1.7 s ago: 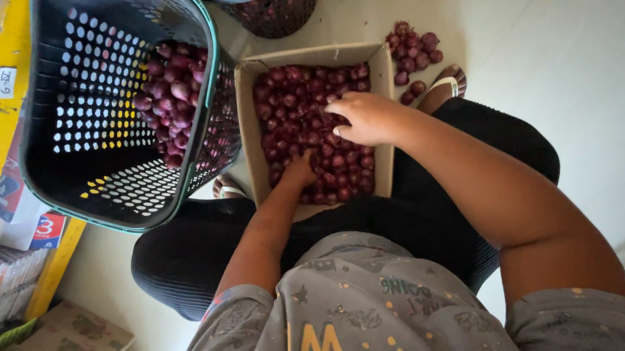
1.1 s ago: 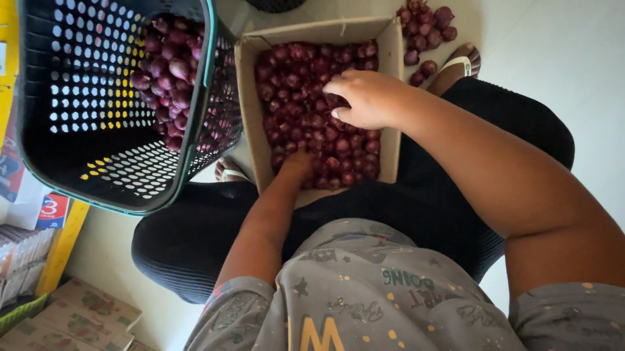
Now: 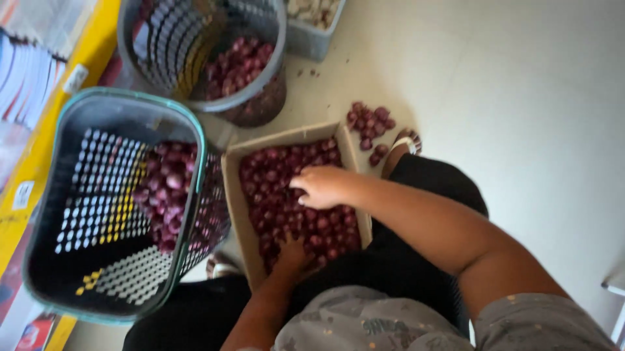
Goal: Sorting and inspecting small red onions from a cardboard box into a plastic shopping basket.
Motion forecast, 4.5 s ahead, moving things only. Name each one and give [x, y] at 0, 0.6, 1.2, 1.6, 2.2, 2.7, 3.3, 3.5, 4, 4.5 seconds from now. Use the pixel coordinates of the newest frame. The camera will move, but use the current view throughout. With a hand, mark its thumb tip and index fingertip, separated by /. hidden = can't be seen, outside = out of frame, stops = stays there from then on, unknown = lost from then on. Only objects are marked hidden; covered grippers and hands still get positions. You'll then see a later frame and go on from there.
small red onion: hidden hidden [262, 197] [275, 213] [265, 192] [277, 201] [299, 180] [295, 184] [289, 192] [292, 189]
left hand: [318, 258]/[305, 233] [309, 225]/[307, 216] [249, 191]/[265, 189] [261, 201]/[273, 200] [258, 201]/[268, 192] [264, 207]/[277, 195] [290, 211]/[290, 204] [310, 220]/[287, 196] [275, 198]/[282, 194] [276, 200]/[288, 201]
right hand: [302, 202]/[294, 187] [294, 204]/[288, 190] [279, 217]/[269, 189] [287, 229]/[268, 201] [283, 202]/[283, 192] [281, 212]/[273, 202] [296, 196]/[303, 179] [295, 199]/[293, 178] [285, 209]/[270, 190] [283, 200]/[283, 195]

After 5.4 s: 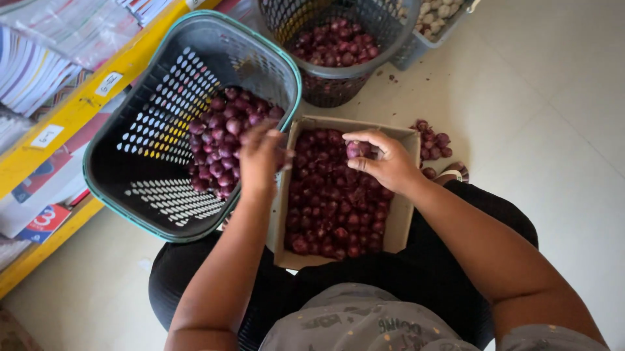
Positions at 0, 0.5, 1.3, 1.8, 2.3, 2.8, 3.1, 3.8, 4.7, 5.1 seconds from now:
small red onion: [356, 150] [349, 152] [336, 152] [294, 132] [310, 148] hidden hidden hidden hidden hidden
small red onion: hidden hidden hidden hidden [349, 164] [345, 152] [340, 151] [311, 134] hidden hidden
left hand: [276, 134]/[275, 122] [346, 171]/[338, 141] [341, 165]/[333, 142] [307, 135]/[293, 121] [279, 128]/[314, 130] [332, 153]/[340, 140] [339, 158]/[340, 142] [303, 134]/[303, 124] [244, 101]/[250, 97] [255, 98]/[267, 97]
right hand: [349, 163]/[344, 138] [342, 171]/[341, 128] [348, 162]/[352, 154] [353, 187]/[353, 182] [336, 176]/[333, 150] [336, 166]/[342, 142] [337, 167]/[339, 138] [340, 158]/[337, 136] [355, 198]/[342, 180] [354, 207]/[347, 183]

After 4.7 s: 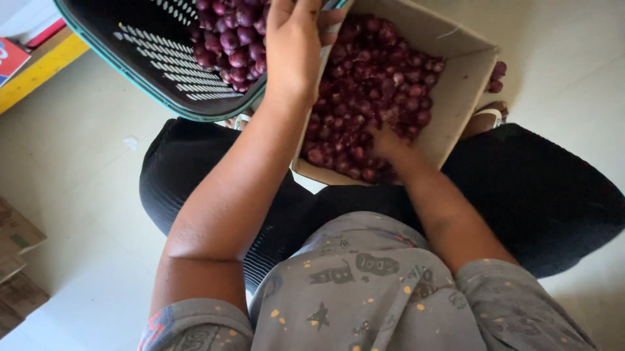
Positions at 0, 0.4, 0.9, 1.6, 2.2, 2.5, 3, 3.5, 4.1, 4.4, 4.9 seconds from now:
small red onion: hidden hidden hidden hidden hidden hidden [398, 95] [402, 77] outside hidden hidden
blemished red onion: hidden hidden hidden hidden hidden hidden hidden [419, 139] [471, 140] [444, 127] [434, 111]
small red onion: hidden hidden hidden hidden hidden hidden hidden [431, 101] [467, 104] [454, 93] [470, 82]
small red onion: hidden hidden hidden hidden hidden hidden hidden hidden [460, 69] [469, 60] [503, 54]
left hand: outside outside outside outside outside outside [395, 25]/[399, 22] [410, 87]/[414, 55] outside [399, 59]/[419, 85] [432, 106]/[444, 84]
right hand: [375, 151]/[367, 127] [372, 162]/[371, 132] [371, 161]/[364, 132] [374, 159]/[357, 139] [373, 154]/[359, 141] [374, 149]/[362, 142] [392, 118]/[396, 84] [402, 106]/[423, 59] [484, 97]/[460, 44] [464, 85]/[459, 38] [483, 69]/[519, 22]

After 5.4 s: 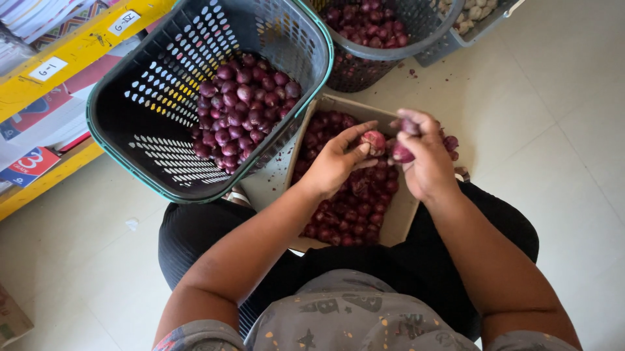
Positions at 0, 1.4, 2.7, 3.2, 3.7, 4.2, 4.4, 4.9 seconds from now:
blemished red onion: [372, 142] [373, 140] [461, 176] hidden hidden hidden hidden hidden
small red onion: [401, 151] [397, 151] hidden hidden hidden [510, 167] [487, 164] hidden
small red onion: [410, 126] [392, 126] hidden [509, 155] [546, 138] [519, 136] [498, 135] [378, 157]
left hand: [369, 145]/[376, 124] [363, 141]/[371, 131] [356, 147]/[360, 142] [361, 147]/[364, 144] [360, 149]/[363, 144] [368, 158]/[374, 156] [368, 159]/[374, 156] [371, 151]/[374, 151]
right hand: [407, 134]/[408, 110] [373, 154]/[380, 131] [453, 186]/[465, 175] [480, 167]/[486, 153] [529, 141]/[545, 108] [516, 140]/[511, 126] [500, 132]/[489, 131] [379, 165]/[380, 142]

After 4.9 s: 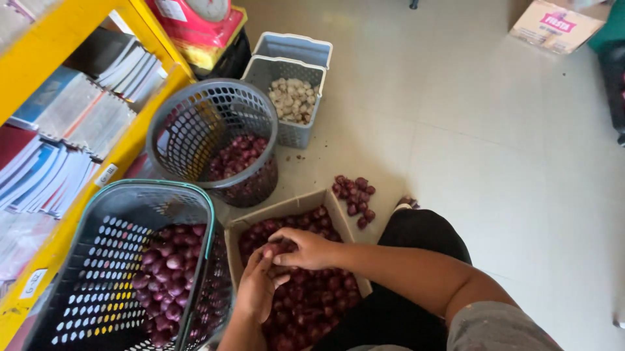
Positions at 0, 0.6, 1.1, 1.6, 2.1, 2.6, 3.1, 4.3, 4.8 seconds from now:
small red onion: [276, 250] [283, 251] [280, 246] [272, 251] [271, 262] [255, 252] [125, 271] hidden hidden
left hand: [266, 250]/[276, 244] [268, 251]/[270, 249] [271, 246]/[275, 246] [273, 251]/[276, 253] [263, 256]/[277, 259] [258, 251]/[258, 245] [122, 266]/[125, 261] [75, 314]/[104, 294] [53, 331]/[77, 309]
right hand: [275, 259]/[269, 238] [281, 250]/[277, 244] [285, 243]/[276, 236] [281, 257]/[270, 241] [278, 265]/[284, 264] [281, 252]/[286, 251] [292, 226]/[284, 221] [320, 276]/[316, 266] [327, 301]/[310, 285]

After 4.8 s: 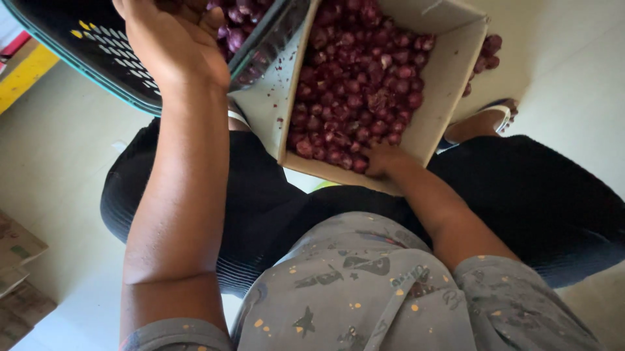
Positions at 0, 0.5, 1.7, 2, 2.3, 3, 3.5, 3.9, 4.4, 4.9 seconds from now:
small red onion: hidden hidden [389, 64] [392, 73] [384, 89] hidden hidden hidden hidden hidden
small red onion: hidden hidden [477, 64] [474, 63] [449, 70] [417, 88] outside outside stops
dark purple onion: hidden hidden [465, 113] [465, 112] [450, 113] [432, 125] [434, 77] [413, 76] [407, 86] [409, 88]
left hand: outside outside [377, 50]/[397, 48] [376, 42]/[398, 69] [381, 56]/[387, 70] [418, 120]/[428, 59] outside [409, 95]/[412, 37] [404, 111]/[424, 57] [405, 116]/[427, 62]
right hand: [367, 176]/[359, 150] [371, 178]/[368, 158] [469, 74]/[465, 34] [512, 35]/[451, 43] [480, 42]/[427, 57] [447, 68]/[418, 60] [456, 79]/[431, 49] [429, 83]/[420, 61] [421, 92]/[414, 71] [431, 93]/[414, 73]

